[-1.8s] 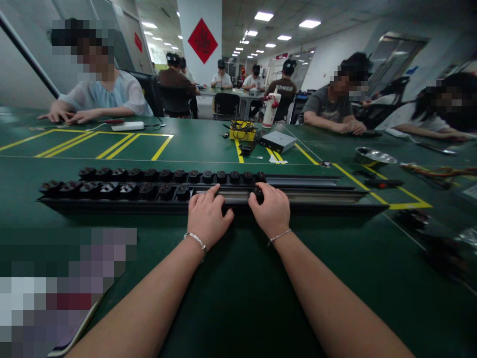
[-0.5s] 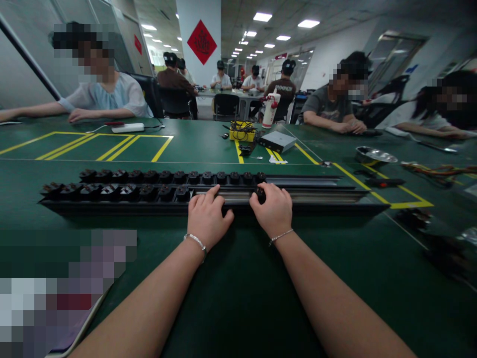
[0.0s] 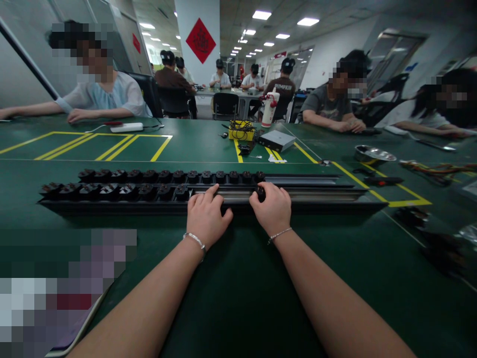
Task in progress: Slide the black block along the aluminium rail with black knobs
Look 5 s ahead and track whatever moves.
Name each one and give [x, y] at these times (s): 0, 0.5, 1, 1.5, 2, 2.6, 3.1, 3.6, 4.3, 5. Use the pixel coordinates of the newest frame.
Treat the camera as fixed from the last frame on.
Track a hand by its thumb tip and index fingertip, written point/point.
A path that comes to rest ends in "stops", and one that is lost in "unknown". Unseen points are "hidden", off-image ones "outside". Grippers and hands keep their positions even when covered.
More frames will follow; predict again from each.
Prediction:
left hand: [229, 209]/[225, 206] [229, 209]/[225, 205] [229, 208]/[226, 205] [229, 209]/[226, 205] [229, 209]/[225, 205] [229, 208]/[225, 205] [229, 208]/[225, 205] [229, 208]/[227, 199] [227, 210]/[227, 189] [227, 210]/[227, 189]

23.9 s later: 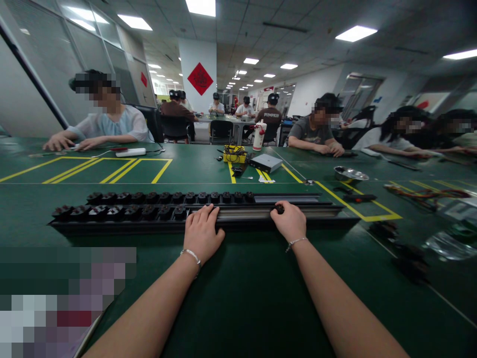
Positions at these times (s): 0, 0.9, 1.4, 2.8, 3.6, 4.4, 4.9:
right hand: [276, 210]/[276, 206] [277, 210]/[278, 203] [277, 210]/[277, 204] [280, 211]/[278, 203] [283, 211]/[278, 202] [282, 210]/[285, 203] [282, 210]/[284, 203]

